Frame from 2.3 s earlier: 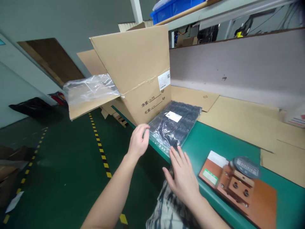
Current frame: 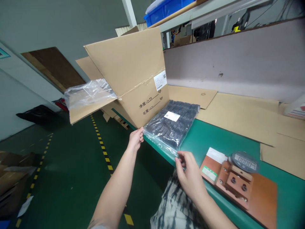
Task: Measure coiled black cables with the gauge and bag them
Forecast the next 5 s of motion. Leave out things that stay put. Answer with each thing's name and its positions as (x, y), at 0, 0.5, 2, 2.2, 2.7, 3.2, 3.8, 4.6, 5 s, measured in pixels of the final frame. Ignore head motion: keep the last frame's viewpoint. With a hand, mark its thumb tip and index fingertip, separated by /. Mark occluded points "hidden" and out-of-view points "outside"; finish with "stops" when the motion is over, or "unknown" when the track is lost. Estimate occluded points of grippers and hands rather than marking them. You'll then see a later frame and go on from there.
clear bag of black coiled cables: (172, 124) (172, 124) (168, 138) (167, 138) (169, 136) (170, 136) stops
left hand: (143, 127)/(144, 127) (145, 128)/(147, 129) (141, 144)/(142, 150) (144, 144)/(143, 151) (144, 142)/(143, 150) (145, 143)/(144, 152) (150, 148)/(149, 155) (179, 168)/(177, 176) (181, 167)/(178, 176)
right hand: (177, 158)/(176, 154) (177, 157)/(177, 152) (175, 172)/(182, 183) (173, 169)/(176, 183) (176, 167)/(174, 181) (174, 166)/(171, 184) (176, 166)/(170, 182) (179, 168)/(178, 181) (180, 169)/(178, 180)

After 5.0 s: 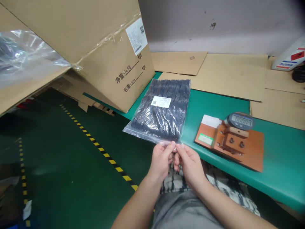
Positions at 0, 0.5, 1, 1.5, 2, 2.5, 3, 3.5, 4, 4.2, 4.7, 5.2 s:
left hand: (176, 142)/(175, 151) (169, 140)/(165, 147) (132, 127)/(133, 135) (134, 131)/(133, 140) (146, 134)/(145, 141) (144, 134)/(144, 141) (151, 135)/(148, 145) (152, 137)/(151, 143) (150, 136)/(149, 144) (150, 135)/(148, 142) (148, 135)/(147, 141) (165, 139)/(161, 146)
right hand: (176, 144)/(174, 154) (177, 146)/(173, 153) (166, 142)/(167, 159) (171, 142)/(174, 160) (161, 141)/(161, 155) (161, 140)/(159, 149) (154, 138)/(155, 154) (152, 139)/(155, 152) (160, 140)/(160, 151) (165, 141)/(162, 146) (180, 145)/(179, 156) (178, 144)/(177, 157)

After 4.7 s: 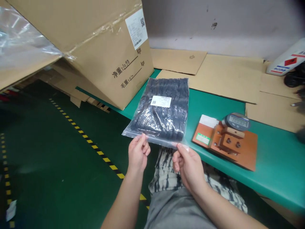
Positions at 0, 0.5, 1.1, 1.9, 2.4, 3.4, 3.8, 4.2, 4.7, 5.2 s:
left hand: (147, 134)/(144, 140) (164, 138)/(159, 145) (173, 141)/(173, 152) (178, 143)/(173, 155) (137, 131)/(137, 138) (152, 134)/(151, 144) (153, 133)/(152, 144) (146, 131)/(148, 141) (133, 128)/(139, 139) (131, 127)/(132, 137)
right hand: (179, 144)/(177, 155) (177, 143)/(175, 156) (173, 143)/(172, 154) (177, 147)/(176, 155) (177, 146)/(176, 154) (179, 146)/(174, 150) (182, 145)/(175, 149) (183, 145)/(174, 148) (183, 146)/(175, 149) (183, 147)/(181, 159)

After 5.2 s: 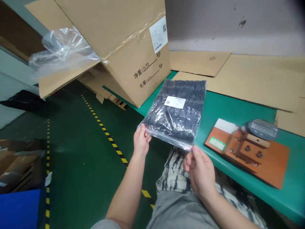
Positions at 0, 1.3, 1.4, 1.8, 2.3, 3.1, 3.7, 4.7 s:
clear bag of black coiled cables: (175, 112) (172, 111) (172, 112) (171, 112) (171, 111) (171, 112) (172, 113) (172, 124)
left hand: (145, 123)/(145, 132) (150, 125)/(152, 137) (148, 125)/(151, 136) (145, 123)/(148, 134) (160, 129)/(161, 141) (142, 121)/(143, 131) (139, 121)/(139, 130) (142, 140)/(143, 153)
right hand: (194, 147)/(190, 159) (164, 133)/(161, 145) (170, 135)/(165, 144) (175, 139)/(172, 152) (178, 143)/(176, 153) (184, 144)/(180, 154) (185, 146)/(179, 150) (196, 157)/(195, 166)

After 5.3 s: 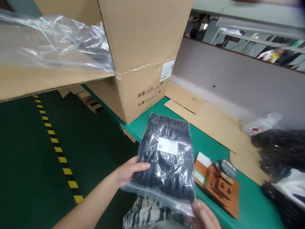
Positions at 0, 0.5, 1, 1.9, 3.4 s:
clear bag of black coiled cables: (165, 158) (158, 180) (165, 186) (199, 98) (183, 95)
left hand: (150, 166)/(154, 161) (140, 190)/(142, 179) (150, 185)/(150, 167) (200, 97)/(195, 94) (194, 94)/(185, 86)

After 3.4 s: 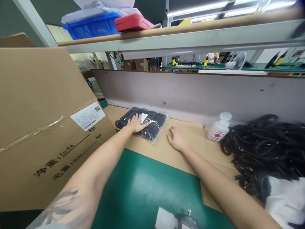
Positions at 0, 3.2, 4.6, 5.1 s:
clear bag of black coiled cables: (142, 123) (142, 129) stops
left hand: (150, 121)/(141, 114) outside unknown

